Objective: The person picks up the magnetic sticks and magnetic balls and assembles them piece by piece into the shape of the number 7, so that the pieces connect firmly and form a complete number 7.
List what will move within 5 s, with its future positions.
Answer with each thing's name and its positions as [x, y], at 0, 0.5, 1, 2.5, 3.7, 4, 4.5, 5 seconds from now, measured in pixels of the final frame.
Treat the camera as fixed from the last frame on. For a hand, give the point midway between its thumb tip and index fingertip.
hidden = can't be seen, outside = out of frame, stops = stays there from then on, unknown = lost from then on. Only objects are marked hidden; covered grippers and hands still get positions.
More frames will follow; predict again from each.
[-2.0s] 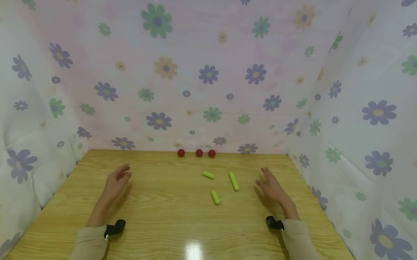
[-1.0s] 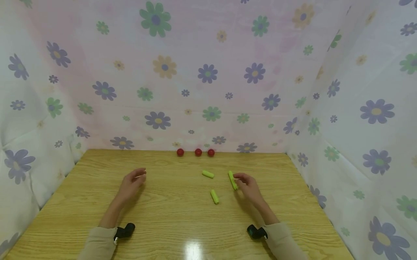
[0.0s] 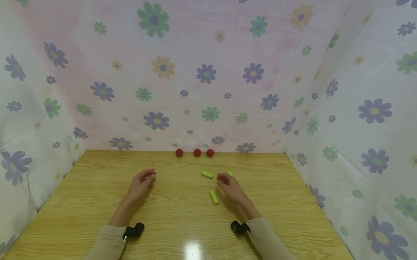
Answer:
red magnetic ball: [179, 153] [179, 153] [179, 153] [179, 152] [176, 160] [179, 166] [183, 169] [184, 171]
left hand: [157, 173] [163, 170] [168, 163] [181, 150] [181, 160] [184, 165] [188, 169] [188, 172]
right hand: [221, 179] [217, 177] [216, 176] [215, 175] [215, 175] [215, 176] [214, 173] [212, 173]

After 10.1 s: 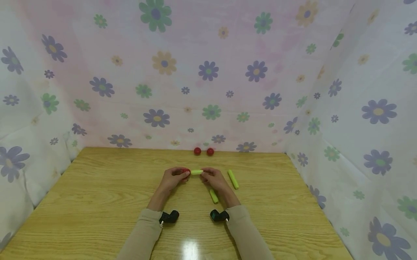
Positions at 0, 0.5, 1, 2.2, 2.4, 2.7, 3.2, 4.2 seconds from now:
right hand: [205, 173] [206, 174] [206, 176] [213, 178] [214, 176] [216, 173] [216, 168] [216, 156]

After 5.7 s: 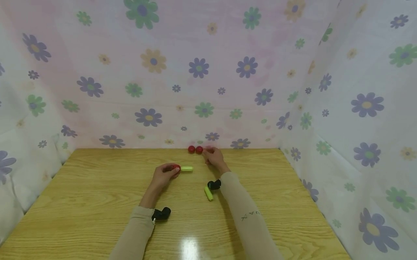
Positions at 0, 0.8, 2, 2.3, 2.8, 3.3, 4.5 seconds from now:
red magnetic ball: [199, 150] [196, 150] [195, 149] [196, 149] [197, 150] [197, 153] [196, 162]
right hand: [208, 150] [202, 149] [200, 150] [200, 151] [202, 151] [199, 154] [200, 163]

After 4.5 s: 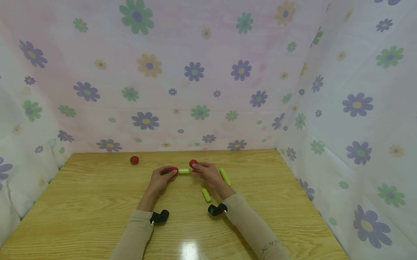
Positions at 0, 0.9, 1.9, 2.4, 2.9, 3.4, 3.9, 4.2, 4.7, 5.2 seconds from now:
right hand: [197, 164] [201, 167] [199, 167] [199, 168] [199, 168] [198, 169] [199, 169] [199, 169] [199, 170] [204, 170]

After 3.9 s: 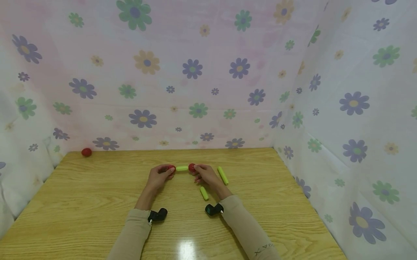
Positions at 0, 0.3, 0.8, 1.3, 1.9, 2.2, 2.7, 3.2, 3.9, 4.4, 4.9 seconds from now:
right hand: [197, 168] [197, 168] [197, 168] [202, 168] [218, 162] [224, 165] [226, 172] stops

